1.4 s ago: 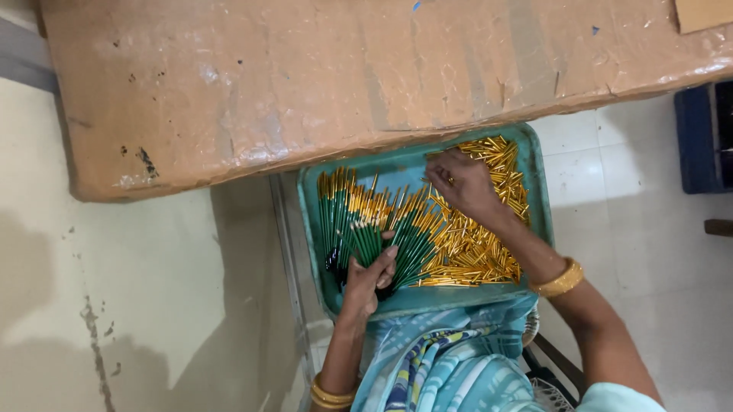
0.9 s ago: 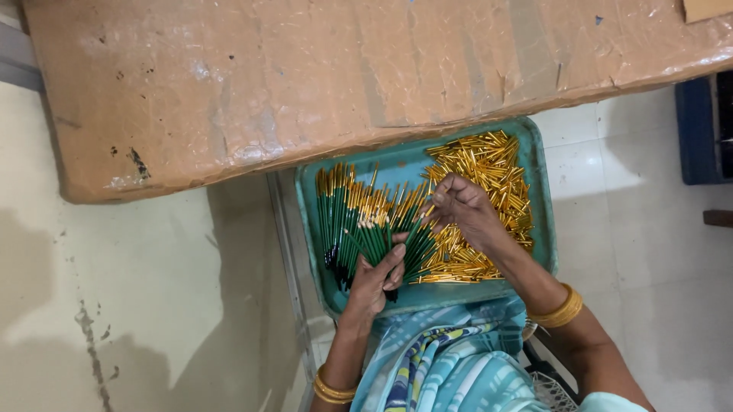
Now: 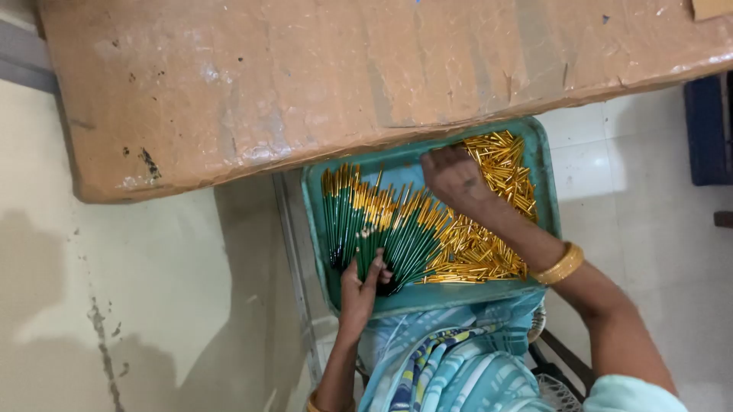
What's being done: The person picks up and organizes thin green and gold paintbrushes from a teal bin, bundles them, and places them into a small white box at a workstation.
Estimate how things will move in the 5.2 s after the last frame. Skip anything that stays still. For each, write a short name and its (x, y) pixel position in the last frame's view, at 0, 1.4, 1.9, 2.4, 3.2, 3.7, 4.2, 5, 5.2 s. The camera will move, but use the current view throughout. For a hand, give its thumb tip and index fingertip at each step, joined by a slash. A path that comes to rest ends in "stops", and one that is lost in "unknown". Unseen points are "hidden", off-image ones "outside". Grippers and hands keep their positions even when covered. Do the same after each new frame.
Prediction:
bunch of green brush handles: (366, 254) (373, 253) (381, 236) (409, 251) (385, 236) (409, 254) (378, 250) (398, 244) (379, 243)
left hand: (380, 259)/(382, 249) (386, 259)/(390, 252) (403, 245)/(408, 231) (407, 262)/(406, 239) (402, 250)/(408, 236) (407, 262)/(408, 242) (390, 258)/(394, 246) (414, 246)/(414, 239) (375, 251)/(373, 229)
right hand: (436, 173)/(431, 163) (442, 179)/(439, 167) (435, 192)/(433, 194) (426, 209)/(428, 216) (436, 192)/(432, 195) (429, 209)/(429, 217) (447, 178)/(437, 161) (438, 204)/(438, 209) (444, 182)/(440, 177)

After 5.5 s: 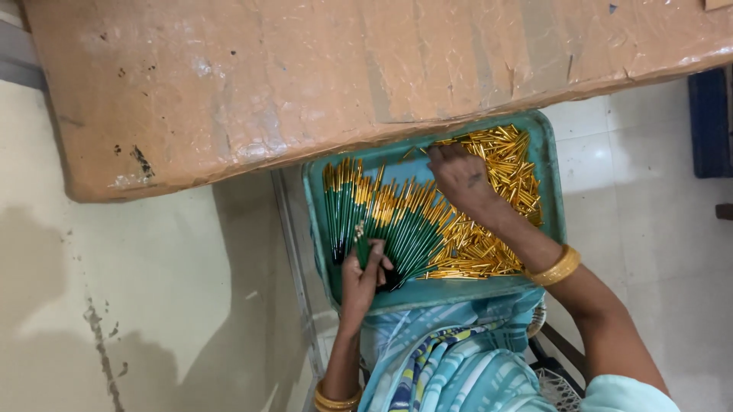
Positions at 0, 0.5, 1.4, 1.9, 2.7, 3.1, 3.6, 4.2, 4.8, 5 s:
bunch of green brush handles: (363, 248) (376, 238) (394, 251) (365, 247) (384, 244) (354, 254) (366, 241) (373, 248) (361, 248) (361, 247)
left hand: (378, 247)/(382, 243) (388, 245)/(392, 232) (395, 257)/(398, 237) (377, 256)/(380, 248) (402, 247)/(405, 235) (366, 257)/(369, 249) (389, 251)/(396, 236) (376, 250)/(377, 239) (370, 258)/(376, 252) (371, 257)/(376, 250)
right hand: (432, 167)/(432, 158) (442, 157)/(445, 154) (419, 205)/(417, 210) (428, 163)/(428, 159) (421, 203)/(423, 209) (406, 166)/(399, 152) (416, 195)/(414, 198) (434, 181)/(431, 174) (445, 158)/(434, 150) (434, 172)/(431, 160)

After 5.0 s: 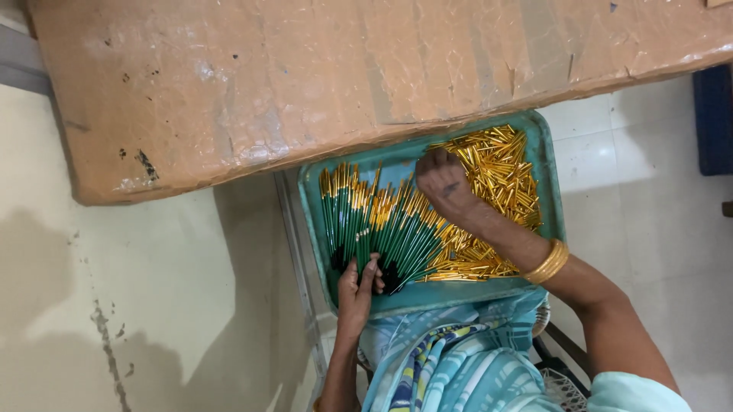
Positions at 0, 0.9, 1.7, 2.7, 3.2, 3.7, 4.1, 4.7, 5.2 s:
bunch of green brush handles: (363, 253) (389, 244) (385, 245) (370, 256) (382, 246) (395, 260) (378, 252) (398, 243) (398, 248)
green and gold paintbrush: hidden hidden hidden hidden hidden hidden hidden (425, 241) (398, 232)
left hand: (373, 263)/(378, 255) (410, 252)/(416, 241) (397, 260)/(398, 240) (381, 271)/(382, 255) (398, 259)/(408, 244) (392, 268)/(394, 250) (382, 272)/(382, 256) (413, 262)/(418, 248) (393, 266)/(396, 248)
right hand: (435, 177)/(432, 165) (438, 201)/(439, 204) (433, 186)/(439, 183) (434, 171)/(428, 157) (433, 204)/(429, 210) (429, 217)/(429, 221) (443, 168)/(442, 160) (443, 210)/(441, 216) (449, 199)/(454, 191)

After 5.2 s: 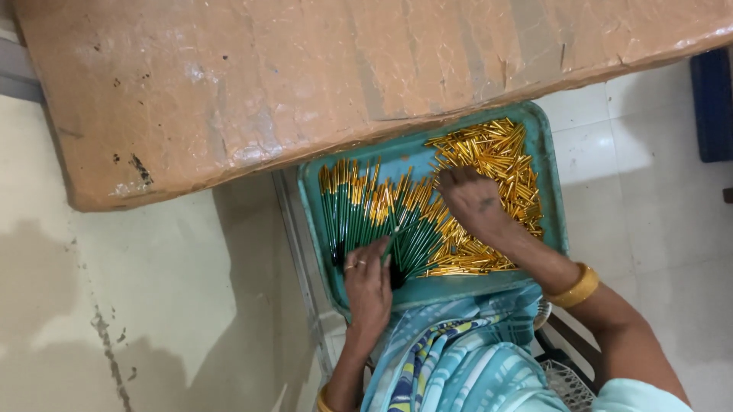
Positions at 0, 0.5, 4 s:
green and gold paintbrush: (392, 225) (366, 218) hidden
left hand: (388, 258)/(389, 241) (394, 259)/(396, 246) outside
right hand: (443, 191)/(448, 183) (445, 174)/(447, 168) outside

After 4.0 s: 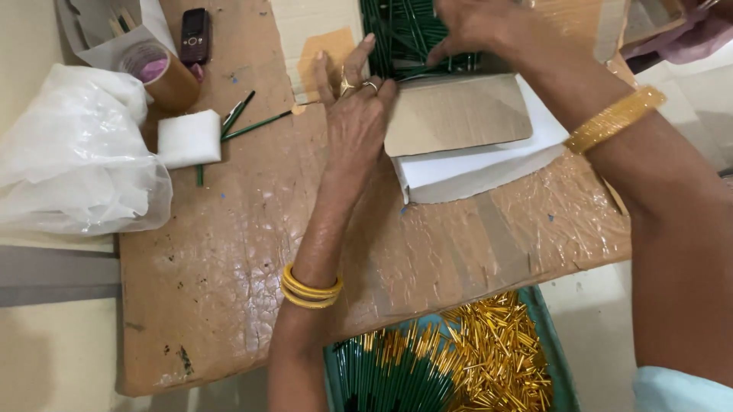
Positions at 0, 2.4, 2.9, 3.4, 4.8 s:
thick bundle of green brush handles: (412, 32) hidden hidden hidden outside
brown cardboard box: (441, 63) (445, 72) (449, 72) (418, 67) hidden
left hand: (383, 94)/(387, 92) (390, 92)/(393, 90) (386, 90)/(390, 87) (365, 96)/(365, 57) outside

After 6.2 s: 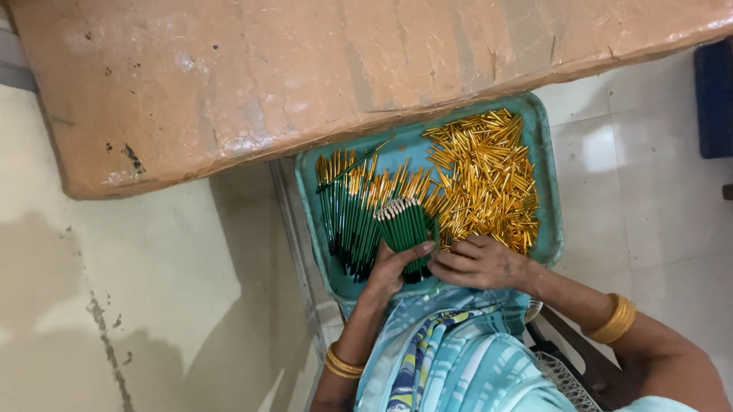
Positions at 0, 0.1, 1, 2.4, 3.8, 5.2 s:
small bundle of green brush handles: hidden hidden (441, 233) (464, 258) (449, 226) (445, 229)
right hand: (453, 265)/(434, 259) (448, 253)/(443, 250) (430, 238)/(430, 238) (441, 252)/(441, 241) (431, 234)/(434, 225) (427, 246)/(425, 231)

